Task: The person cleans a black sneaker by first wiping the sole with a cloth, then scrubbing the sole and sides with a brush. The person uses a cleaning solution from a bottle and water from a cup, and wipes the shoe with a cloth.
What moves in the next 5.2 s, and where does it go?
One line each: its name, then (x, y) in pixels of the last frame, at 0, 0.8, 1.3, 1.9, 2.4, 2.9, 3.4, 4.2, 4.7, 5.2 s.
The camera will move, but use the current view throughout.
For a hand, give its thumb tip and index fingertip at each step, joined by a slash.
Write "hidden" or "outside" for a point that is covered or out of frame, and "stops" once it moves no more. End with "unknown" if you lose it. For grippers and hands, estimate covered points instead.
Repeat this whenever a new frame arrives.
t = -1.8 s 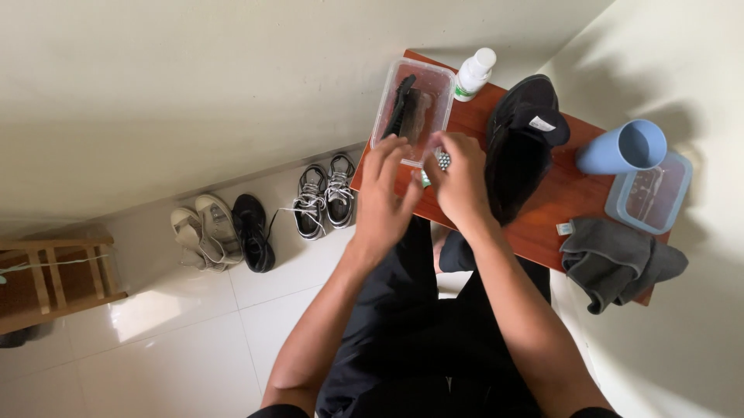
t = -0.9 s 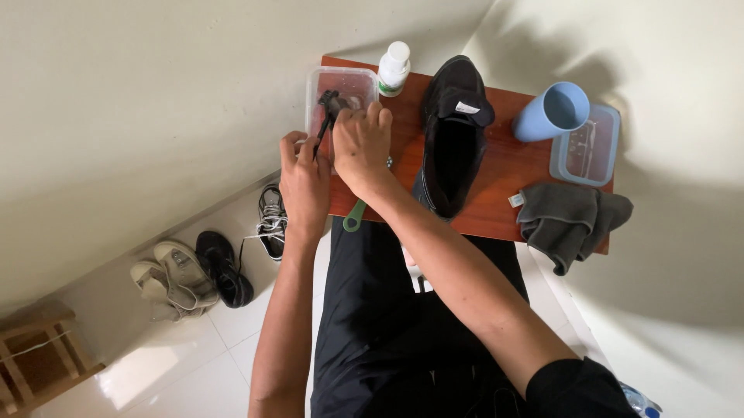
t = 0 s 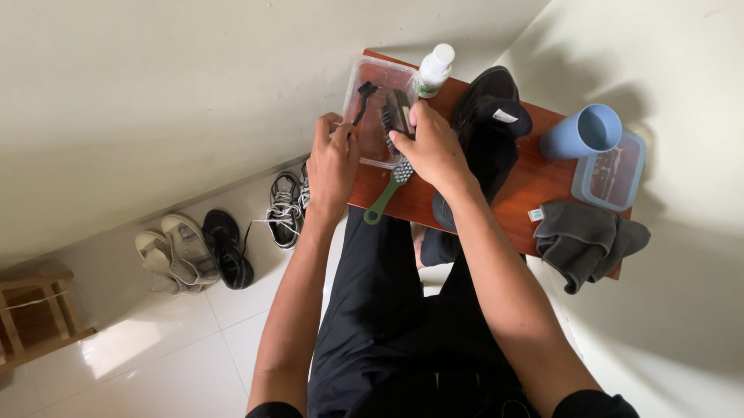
dark wooden shoe brush: (395, 120) (462, 116) (666, 142) (692, 167) (644, 151) (645, 165) (649, 162) (653, 153) (714, 158) (700, 168)
left hand: (350, 137)/(349, 133) (432, 146)/(437, 126) (633, 175)/(638, 145) (633, 197)/(642, 176) (600, 193)/(605, 192) (609, 195)/(608, 193) (606, 200)/(603, 198) (610, 203)/(602, 199) (612, 207)/(615, 177) (655, 199)/(650, 159)
right hand: (391, 136)/(413, 127) (461, 129)/(461, 120) (637, 161)/(646, 144) (675, 170)/(677, 175) (615, 168)/(638, 168) (627, 175)/(639, 177) (624, 179)/(651, 172) (647, 161)/(632, 163) (691, 175)/(677, 157) (656, 192)/(668, 171)

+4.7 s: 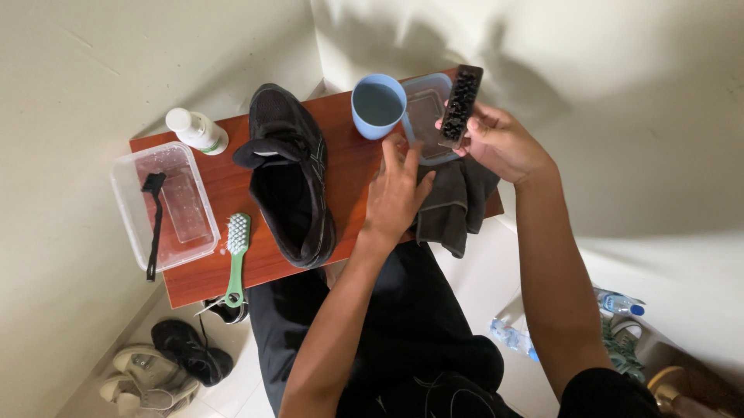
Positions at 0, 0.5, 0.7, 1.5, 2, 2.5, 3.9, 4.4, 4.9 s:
black sneaker: (288, 174) (288, 174) (288, 174) (288, 174) (288, 174) (288, 174) (303, 188) (282, 177) (290, 177)
dark wooden shoe brush: (460, 106) (427, 143) (402, 149) (337, 131) (332, 130) (328, 132) (338, 193) (355, 205) (353, 215)
left hand: (434, 176)/(419, 146) (430, 177)/(400, 141) (399, 180)/(373, 147) (350, 152)/(324, 145) (353, 147)/(327, 146) (354, 156)/(323, 145) (244, 248)/(261, 249) (216, 248)/(263, 241) (242, 254)/(261, 257)
right hand: (465, 122)/(446, 107) (430, 167)/(426, 142) (425, 153)/(426, 125) (397, 105)/(383, 114) (353, 97)/(344, 111) (378, 94)/(367, 94) (364, 175)/(344, 160) (371, 185)/(372, 191) (365, 187)/(373, 196)

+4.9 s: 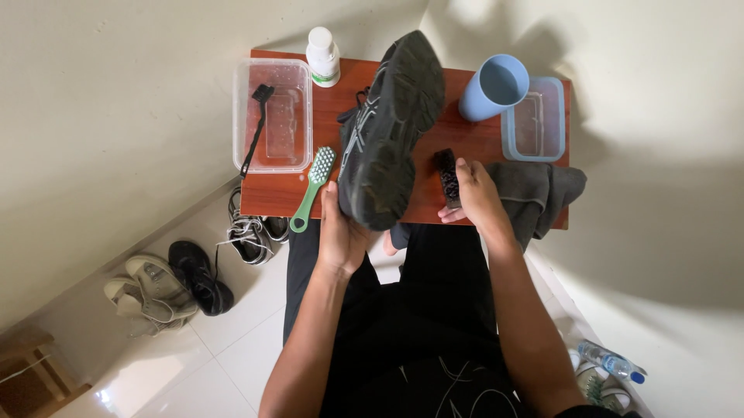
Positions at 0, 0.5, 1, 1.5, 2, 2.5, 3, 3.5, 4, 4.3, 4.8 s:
black sneaker: (389, 130) (387, 134) (397, 130) (398, 120) (397, 120) (397, 120) (401, 118) (404, 112) (404, 120) (396, 137) (390, 131)
left hand: (331, 184)/(348, 191) (348, 177)/(356, 184) (355, 182)/(341, 177) (401, 191)/(376, 169) (502, 108)/(495, 62) (501, 136)/(491, 105) (377, 205)/(398, 176) (429, 199)/(382, 152) (404, 205)/(348, 158) (402, 205)/(346, 161) (400, 203)/(342, 161)
right hand: (461, 160)/(456, 173) (435, 182)/(458, 176) (425, 180)/(434, 170) (439, 163)/(443, 155) (514, 75)/(506, 84) (515, 96)/(508, 96) (489, 59)/(522, 73) (444, 196)/(409, 185) (367, 218)/(359, 141) (391, 247)/(369, 198) (380, 211)/(377, 152)

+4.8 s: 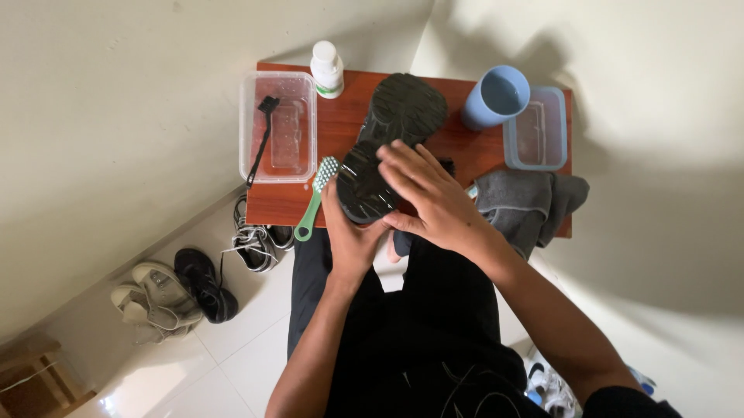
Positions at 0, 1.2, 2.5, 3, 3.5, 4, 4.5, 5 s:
black sneaker: (389, 142) (399, 147) (406, 140) (406, 140) (405, 145) (401, 145) (395, 161) (404, 167)
left hand: (400, 213)/(342, 171) (401, 222)/(350, 180) (502, 109)/(514, 102) (511, 158)/(504, 136) (413, 210)/(371, 183) (408, 217)/(365, 188) (412, 222)/(370, 195) (410, 229)/(370, 201)
right hand: (380, 221)/(377, 163) (346, 265)/(341, 203) (495, 89)/(499, 104) (504, 93)/(515, 99) (393, 194)/(383, 137) (381, 232)/(398, 170) (371, 114)/(406, 84) (404, 171)/(399, 123)

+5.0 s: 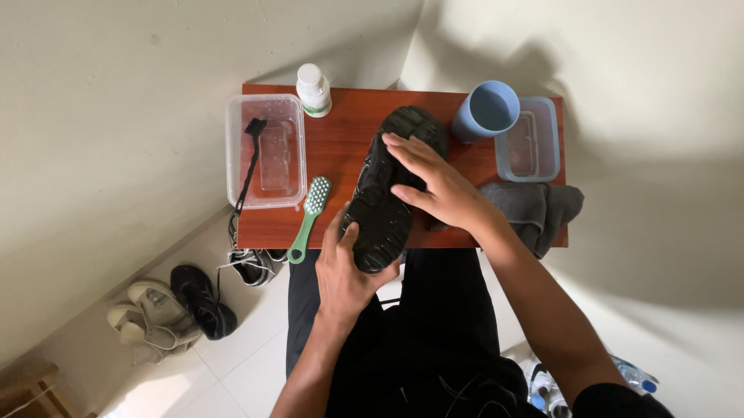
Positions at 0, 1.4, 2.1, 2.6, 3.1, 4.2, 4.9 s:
black sneaker: (389, 188) (382, 188) (380, 189) (374, 188) (376, 190) (389, 162) (382, 159)
dark wooden shoe brush: (435, 219) (435, 219) (435, 219) (435, 219) hidden (436, 196) (386, 184)
left hand: (399, 251)/(356, 225) (397, 257)/(350, 235) (400, 264)/(352, 250) (393, 267)/(347, 253) (400, 260)/(349, 243) (402, 234)/(338, 206) (401, 226)/(339, 183)
right hand: (390, 192)/(383, 143) (371, 145)/(403, 119) (374, 140)/(383, 99) (375, 136)/(411, 105) (357, 183)/(376, 128) (420, 208)/(451, 186) (386, 197)/(407, 150)

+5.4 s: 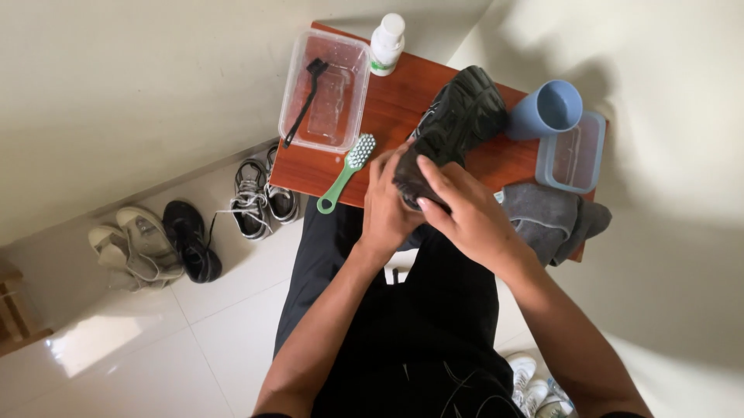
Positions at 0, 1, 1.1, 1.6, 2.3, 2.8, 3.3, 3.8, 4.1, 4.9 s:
dark wooden shoe brush: (418, 176) (438, 191) (411, 159) (413, 175) (401, 158) (401, 140) (395, 128) (426, 198) (404, 143) (412, 176)
left hand: (444, 206)/(413, 149) (450, 194)/(408, 132) (446, 197)/(409, 138) (445, 213)/(414, 143) (430, 200)/(409, 164) (444, 212)/(415, 152) (442, 215)/(412, 152) (439, 216)/(405, 148) (432, 211)/(406, 156) (433, 211)/(406, 150)
right hand: (419, 200)/(416, 158) (441, 210)/(438, 168) (414, 181)/(411, 139) (422, 196)/(408, 159) (407, 174)/(399, 136) (406, 163)/(402, 122) (396, 152)/(392, 112) (426, 217)/(429, 174) (403, 165)/(407, 123) (417, 195)/(418, 152)

